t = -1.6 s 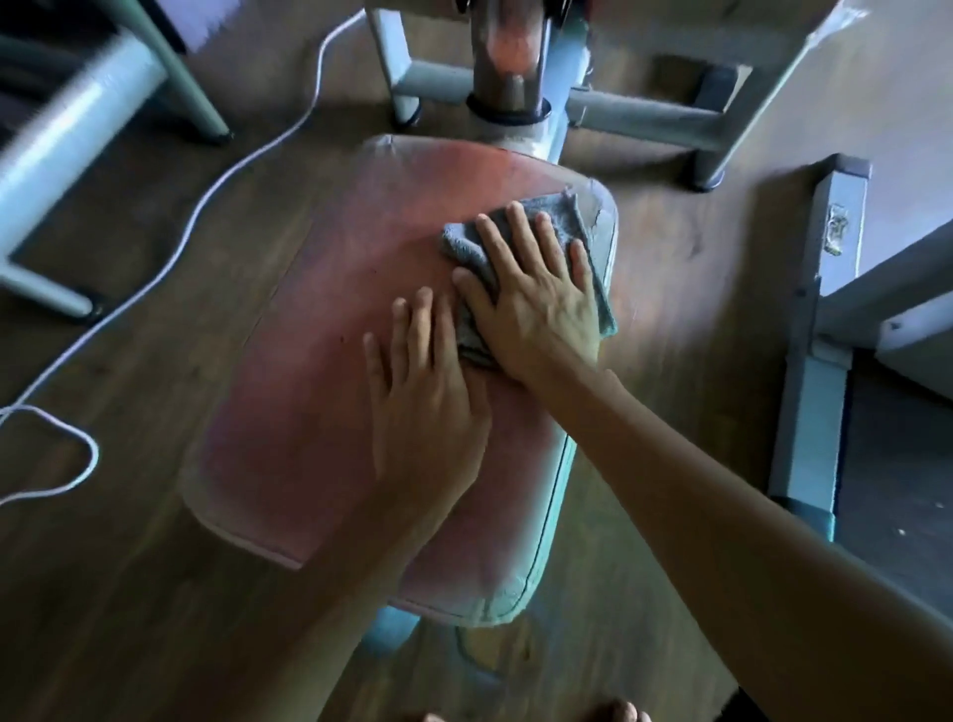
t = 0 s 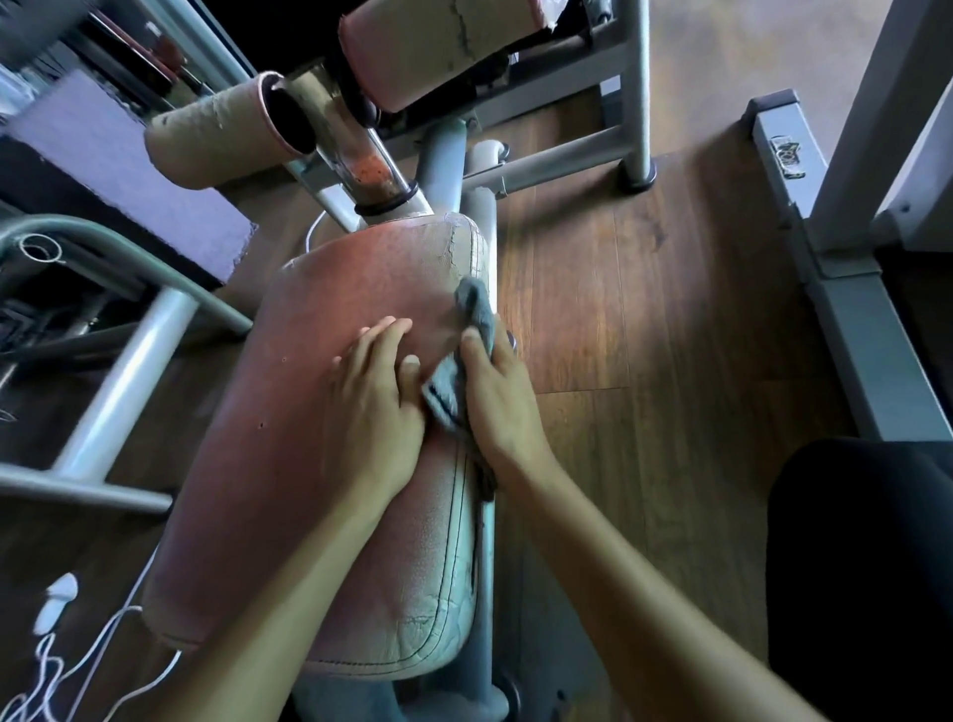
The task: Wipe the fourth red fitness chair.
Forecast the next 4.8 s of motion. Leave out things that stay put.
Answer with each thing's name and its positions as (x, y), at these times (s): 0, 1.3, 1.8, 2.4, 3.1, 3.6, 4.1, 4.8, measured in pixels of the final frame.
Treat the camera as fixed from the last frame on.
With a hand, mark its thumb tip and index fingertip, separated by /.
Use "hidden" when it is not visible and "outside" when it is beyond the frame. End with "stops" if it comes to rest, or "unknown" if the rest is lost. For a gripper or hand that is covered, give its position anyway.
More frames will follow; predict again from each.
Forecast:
gray cleaning cloth: (462, 372) (459, 479) (436, 629) (438, 682) (460, 471) (373, 513) (262, 583) (293, 611)
left hand: (407, 370)/(408, 324) (399, 409)/(405, 366) (393, 449)/(392, 396) (392, 448)/(392, 397) (355, 467)/(366, 409) (290, 516)/(286, 473) (232, 587)/(170, 600) (270, 639)/(245, 665)
right hand: (469, 327)/(451, 311) (462, 445)/(464, 399) (452, 575)/(452, 503) (447, 633)/(457, 546) (387, 473)/(408, 402) (275, 413)/(295, 424) (234, 473)/(247, 468) (272, 501)/(250, 455)

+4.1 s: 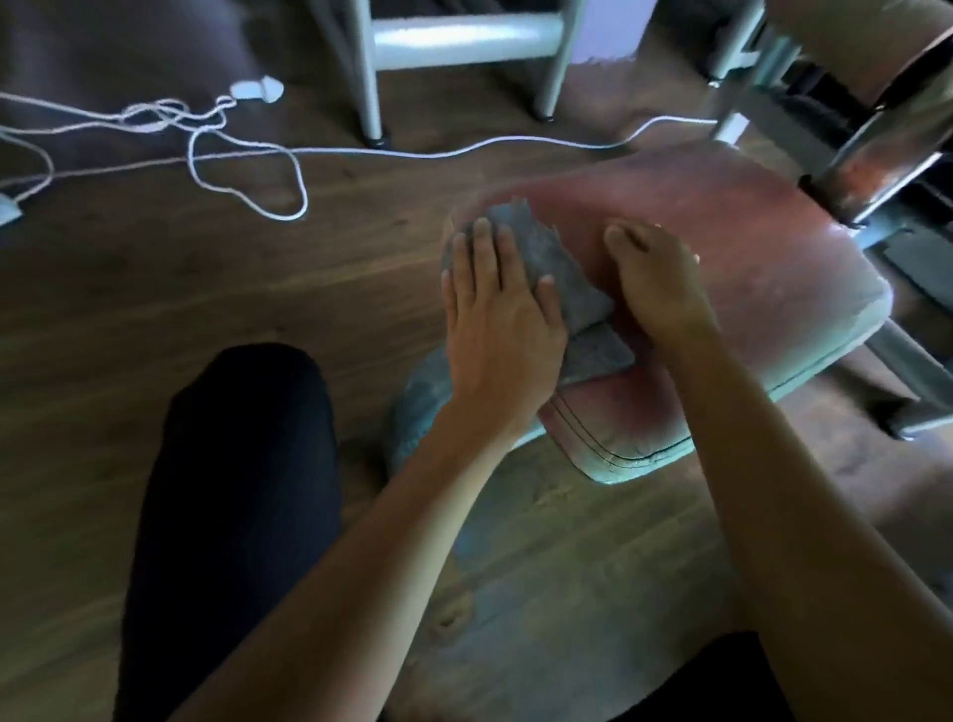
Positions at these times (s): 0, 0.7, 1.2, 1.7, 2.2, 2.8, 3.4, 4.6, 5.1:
gray cleaning cloth: (542, 295) (553, 335) (561, 350) (577, 387) (561, 349) (583, 398) (537, 315) (591, 257) (600, 238)
left hand: (540, 275)/(493, 228) (543, 331)/(477, 313) (553, 343)/(483, 320) (561, 361)/(493, 323) (546, 325)/(475, 290) (571, 369)/(493, 323) (521, 295)/(457, 274) (633, 245)/(617, 204) (620, 234)/(663, 203)
right hand: (612, 224)/(597, 227) (593, 265)/(603, 223) (594, 265)/(605, 222) (595, 265)/(606, 222) (596, 265)/(606, 222) (594, 262)/(605, 223) (593, 263)/(604, 222) (674, 212)/(665, 198) (683, 164)/(697, 181)

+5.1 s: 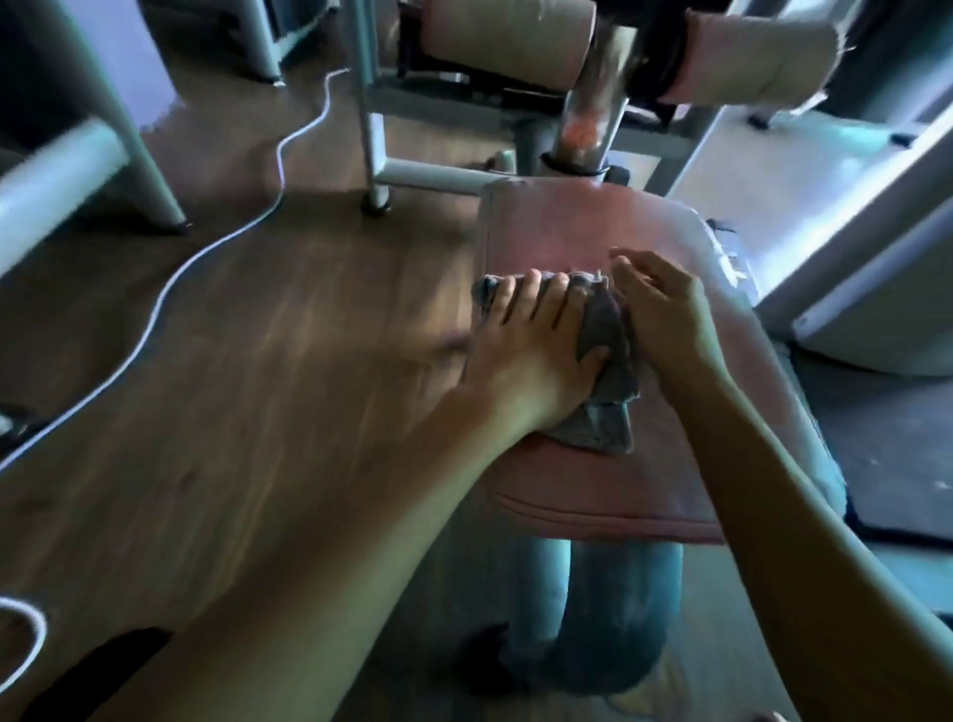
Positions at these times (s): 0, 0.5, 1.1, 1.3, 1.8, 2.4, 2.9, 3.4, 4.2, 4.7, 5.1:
gray cleaning cloth: (566, 354) (510, 329) (515, 465) (501, 498) (510, 405) (509, 440) (514, 378) (510, 370) (514, 395) (618, 389) (644, 385)
left hand: (603, 344)/(573, 282) (496, 305)/(479, 273) (483, 435)/(469, 390) (498, 494)/(473, 429) (477, 357)/(486, 334) (479, 384)/(490, 351) (487, 326)/(485, 300) (489, 318)/(483, 294) (504, 349)/(485, 314) (682, 376)/(647, 317) (553, 319)/(562, 291)
right hand: (611, 258)/(596, 251) (581, 305)/(576, 287) (542, 317)/(551, 288) (541, 318)/(551, 288) (539, 318)/(547, 290) (539, 316)/(549, 287) (538, 317)/(545, 286) (541, 315)/(553, 282) (584, 334)/(585, 300) (722, 339)/(712, 315) (582, 349)/(612, 299)

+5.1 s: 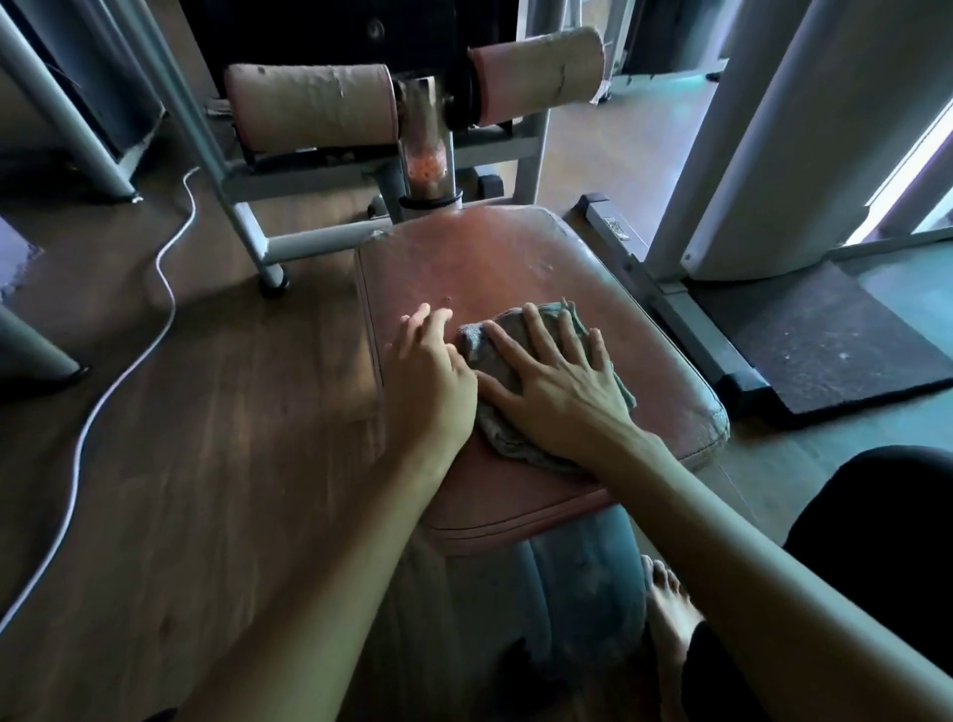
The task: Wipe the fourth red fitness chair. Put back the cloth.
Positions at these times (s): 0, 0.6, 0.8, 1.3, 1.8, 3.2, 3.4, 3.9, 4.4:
gray cleaning cloth: (539, 381) (557, 374) (549, 362) (436, 252) hidden hidden outside outside outside
left hand: (440, 353)/(445, 323) (443, 366)/(446, 334) (443, 367)/(448, 336) (214, 260)/(240, 248) unknown
right hand: (472, 371)/(489, 316) (509, 361)/(506, 311) (512, 350)/(503, 307) (386, 191)/(357, 167) unknown

